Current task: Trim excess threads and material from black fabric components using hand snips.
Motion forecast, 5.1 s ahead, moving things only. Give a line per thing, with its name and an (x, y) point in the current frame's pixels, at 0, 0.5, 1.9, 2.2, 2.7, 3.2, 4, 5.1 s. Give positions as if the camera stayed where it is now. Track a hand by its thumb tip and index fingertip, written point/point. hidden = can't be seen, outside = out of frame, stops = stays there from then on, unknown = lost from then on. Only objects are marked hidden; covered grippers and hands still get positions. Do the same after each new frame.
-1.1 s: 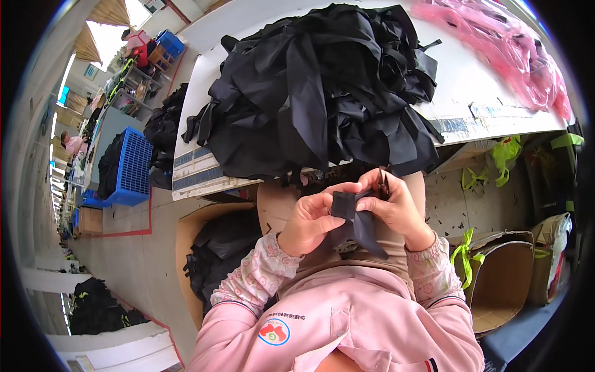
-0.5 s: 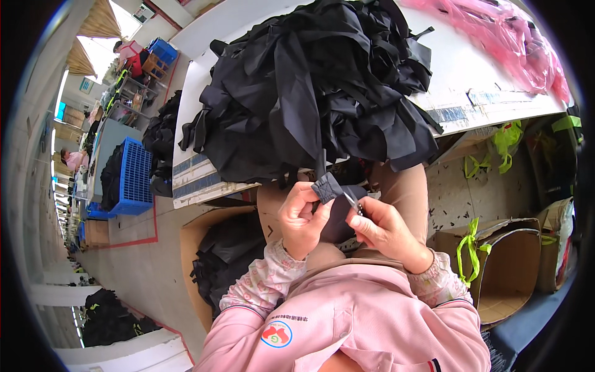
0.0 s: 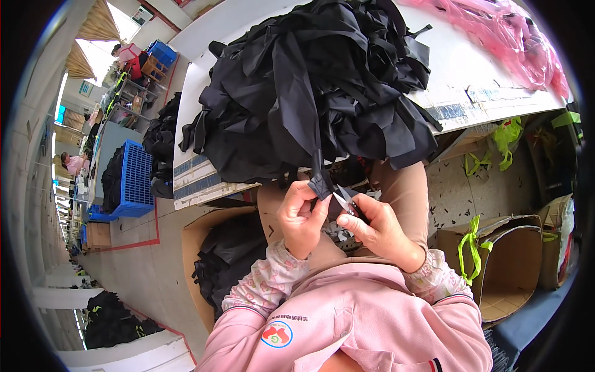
metal thread snips: (349, 206) (347, 202) (365, 218) (363, 219) (368, 229) (368, 230) (359, 241) (361, 212)
black fabric piece with strap: (331, 201) (336, 197) (350, 228) (351, 234) (343, 242) (340, 244) (342, 257) (344, 220)
left hand: (327, 199)/(325, 191) (337, 204)/(335, 197) (336, 225)/(342, 218) (340, 232)/(345, 224) (328, 239)/(333, 235) (327, 239)/(331, 236) (328, 254)/(333, 253) (339, 211)/(344, 201)
right hand: (338, 221)/(356, 222) (338, 216)/(356, 213) (358, 233)/(375, 221) (359, 234)/(376, 225) (365, 246)/(380, 232) (366, 250)/(380, 234) (361, 259)/(369, 241) (356, 232)/(368, 212)

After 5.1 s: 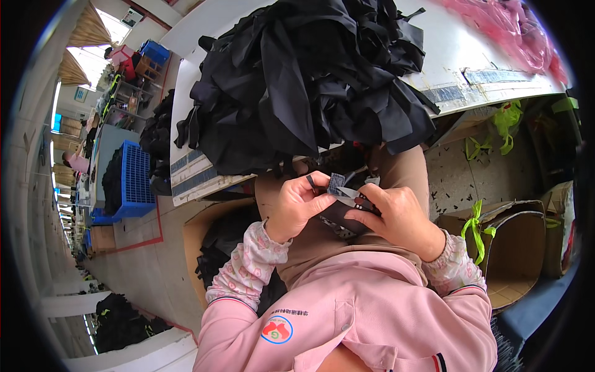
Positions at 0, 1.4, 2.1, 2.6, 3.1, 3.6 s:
metal thread snips: (357, 198) (383, 168) (356, 195) (391, 185) (382, 167) (365, 237)
black fabric piece with strap: (340, 206) (321, 211) hidden hidden hidden hidden
black fabric piece with strap: (287, 96) (287, 96) (287, 96) (167, 78) (338, 193) (345, 184)
left hand: (334, 197)/(339, 187) (301, 207)/(302, 202) (272, 105)/(263, 100) (153, 100)/(156, 104) (309, 208)/(322, 211) (325, 183)/(329, 163)
right hand: (352, 219)/(364, 198) (370, 180)/(380, 175) (346, 200)/(353, 199) (374, 178)/(370, 180) (357, 184)/(350, 171) (351, 229)/(345, 212)

